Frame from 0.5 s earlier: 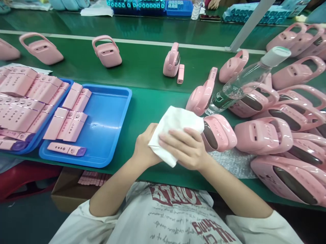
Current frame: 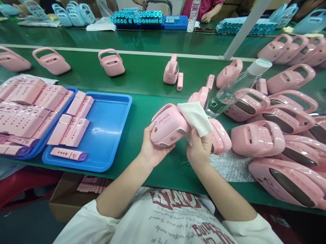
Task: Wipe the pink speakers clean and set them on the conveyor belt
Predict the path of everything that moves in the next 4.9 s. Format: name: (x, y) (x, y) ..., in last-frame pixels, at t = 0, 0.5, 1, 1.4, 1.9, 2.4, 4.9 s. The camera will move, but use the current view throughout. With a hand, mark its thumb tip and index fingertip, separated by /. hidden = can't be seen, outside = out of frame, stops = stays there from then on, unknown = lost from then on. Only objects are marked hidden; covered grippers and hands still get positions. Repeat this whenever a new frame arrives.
pink speaker with handle: (169, 126) (173, 131) (177, 137) (156, 106) stops
white wiping cloth: (196, 119) (167, 133) (195, 117) (181, 133) (181, 135) (176, 138) (201, 133)
small pink microphone: (60, 129) (60, 129) (60, 129) (60, 129) (73, 126) (88, 122) (175, 142)
right hand: (193, 126)/(186, 118) (169, 150)/(164, 133) (194, 120)/(181, 113) (180, 139)/(173, 136) (182, 138)/(177, 134) (182, 135)/(175, 130) (191, 145)/(180, 131)

